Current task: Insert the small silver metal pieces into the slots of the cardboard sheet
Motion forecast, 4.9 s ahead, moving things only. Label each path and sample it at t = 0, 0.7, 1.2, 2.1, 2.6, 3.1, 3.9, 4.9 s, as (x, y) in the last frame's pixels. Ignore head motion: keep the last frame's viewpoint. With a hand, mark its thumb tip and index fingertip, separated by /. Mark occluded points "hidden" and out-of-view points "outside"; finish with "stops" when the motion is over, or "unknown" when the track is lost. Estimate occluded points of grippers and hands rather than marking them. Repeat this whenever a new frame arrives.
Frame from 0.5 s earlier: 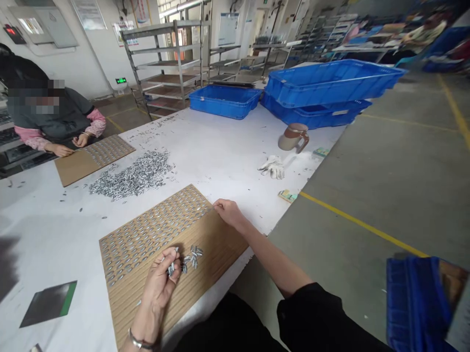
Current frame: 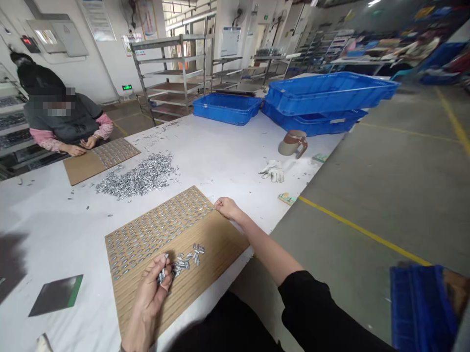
handful of small silver metal pieces: (162, 273) outside outside (99, 351) (112, 348) (119, 333) (112, 333) (117, 341)
left hand: (167, 261)/(164, 259) (74, 336)/(75, 339) (92, 329)/(101, 326) (96, 327)/(114, 311) (108, 325)/(124, 301) (119, 310)/(134, 296) (108, 313)/(125, 300) (118, 315)/(127, 315)
right hand: (218, 208)/(216, 209) (129, 286)/(126, 292) (118, 296)/(120, 295) (132, 283)/(132, 286) (113, 327)/(108, 332) (125, 313)/(121, 316) (136, 282)/(138, 281) (122, 313)/(127, 309)

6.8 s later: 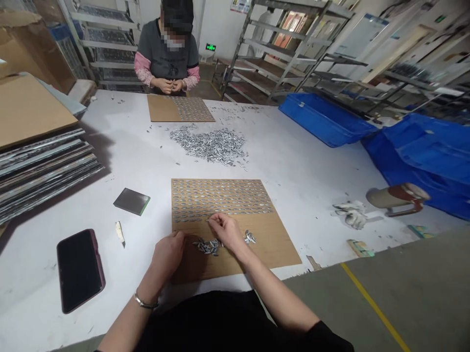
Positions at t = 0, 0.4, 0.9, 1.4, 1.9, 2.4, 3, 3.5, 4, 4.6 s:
handful of small silver metal pieces: (168, 239) (169, 238) (191, 243) (200, 237) (201, 242) (202, 239) (202, 242) (213, 244) (215, 235) (227, 239)
left hand: (186, 241)/(186, 243) (185, 234)/(182, 239) (204, 240)/(201, 237) (206, 224)/(203, 224) (210, 229)/(206, 228) (207, 226)/(204, 226) (210, 226)/(207, 228) (220, 229)/(217, 232) (220, 219)/(218, 224) (233, 223)/(228, 231)
right hand: (211, 220)/(211, 224) (210, 218)/(208, 220) (207, 236)/(207, 241) (217, 215)/(214, 218) (215, 229)/(210, 228) (225, 216)/(223, 217) (221, 221)/(220, 223) (224, 228)/(222, 228) (228, 214)/(227, 216) (238, 228)/(233, 227)

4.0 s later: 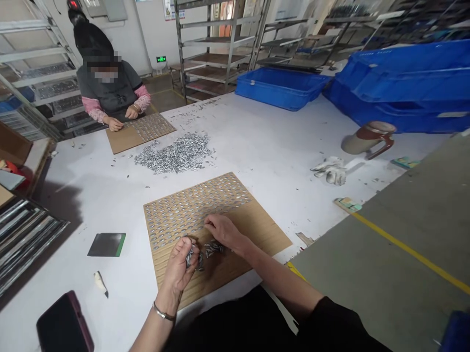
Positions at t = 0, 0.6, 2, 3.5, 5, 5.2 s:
handful of small silver metal pieces: (191, 256) (200, 258) (203, 253) (205, 252) (192, 246) (191, 246)
small silver metal piece: hidden (203, 245) (210, 235) (210, 234) (213, 218) (213, 218)
left hand: (190, 239)/(194, 243) (200, 240)/(202, 249) (210, 238)/(209, 238) (209, 238)/(209, 238) (196, 234)/(195, 229) unknown
right hand: (206, 225)/(205, 228) (207, 243)/(204, 243) (214, 231)/(212, 235) (216, 231)/(214, 231) (216, 219)/(214, 221) (214, 220)/(213, 222)

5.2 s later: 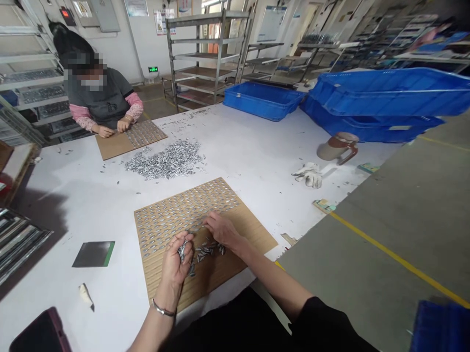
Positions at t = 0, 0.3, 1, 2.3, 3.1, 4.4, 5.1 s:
handful of small silver metal pieces: (183, 251) (183, 251) (217, 270) (213, 252) (210, 250) (213, 250) (207, 250)
right hand: (206, 224)/(205, 227) (205, 225)/(204, 226) (220, 261)/(218, 265) (226, 214)/(225, 218) (223, 214)/(224, 215) (229, 214)/(225, 214) (232, 236)/(229, 239)

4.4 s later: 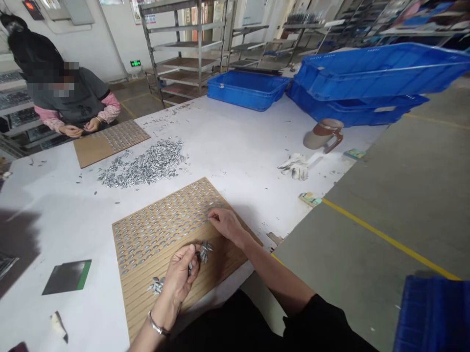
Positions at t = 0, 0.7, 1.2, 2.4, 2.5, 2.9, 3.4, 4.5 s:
handful of small silver metal pieces: (191, 265) (185, 265) (181, 263) (183, 264) (182, 263) (181, 261) (181, 265) (183, 261)
small silver metal piece: hidden hidden hidden (203, 241) (203, 241) (220, 210) (220, 207) hidden
left hand: (196, 247)/(199, 250) (191, 249)/(190, 249) (187, 248)/(187, 245) stops
right hand: (212, 219)/(208, 219) (216, 244)/(213, 247) (219, 214)/(217, 218) (208, 243)/(207, 245) (212, 244)/(207, 246) (224, 211)/(220, 212) (225, 210)/(221, 206) (228, 216)/(226, 222)

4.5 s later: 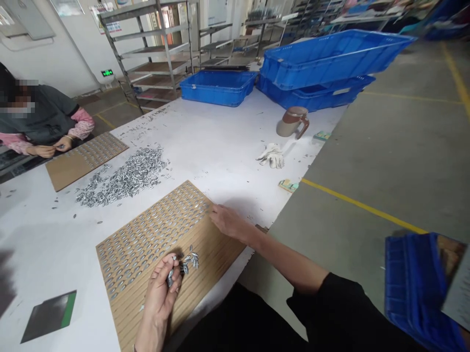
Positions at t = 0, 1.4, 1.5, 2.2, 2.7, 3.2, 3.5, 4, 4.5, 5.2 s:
handful of small silver metal pieces: (171, 276) (169, 278) (169, 277) (163, 322) outside outside outside outside outside outside
small silver metal piece: hidden hidden hidden (167, 295) (111, 339) (121, 312) (121, 312) (124, 307) hidden hidden
left hand: (175, 261)/(174, 258) (172, 263)/(172, 259) (173, 262)/(173, 259) (165, 299)/(172, 305) outside outside outside outside outside outside
right hand: (214, 218)/(214, 224) (214, 206)/(211, 208) (215, 205)/(211, 206) (170, 297)/(166, 296) (110, 343)/(119, 331) (124, 308)/(124, 314) (123, 310)/(124, 315) (125, 305)/(127, 309) (124, 305)/(124, 308) (157, 329)/(144, 323)

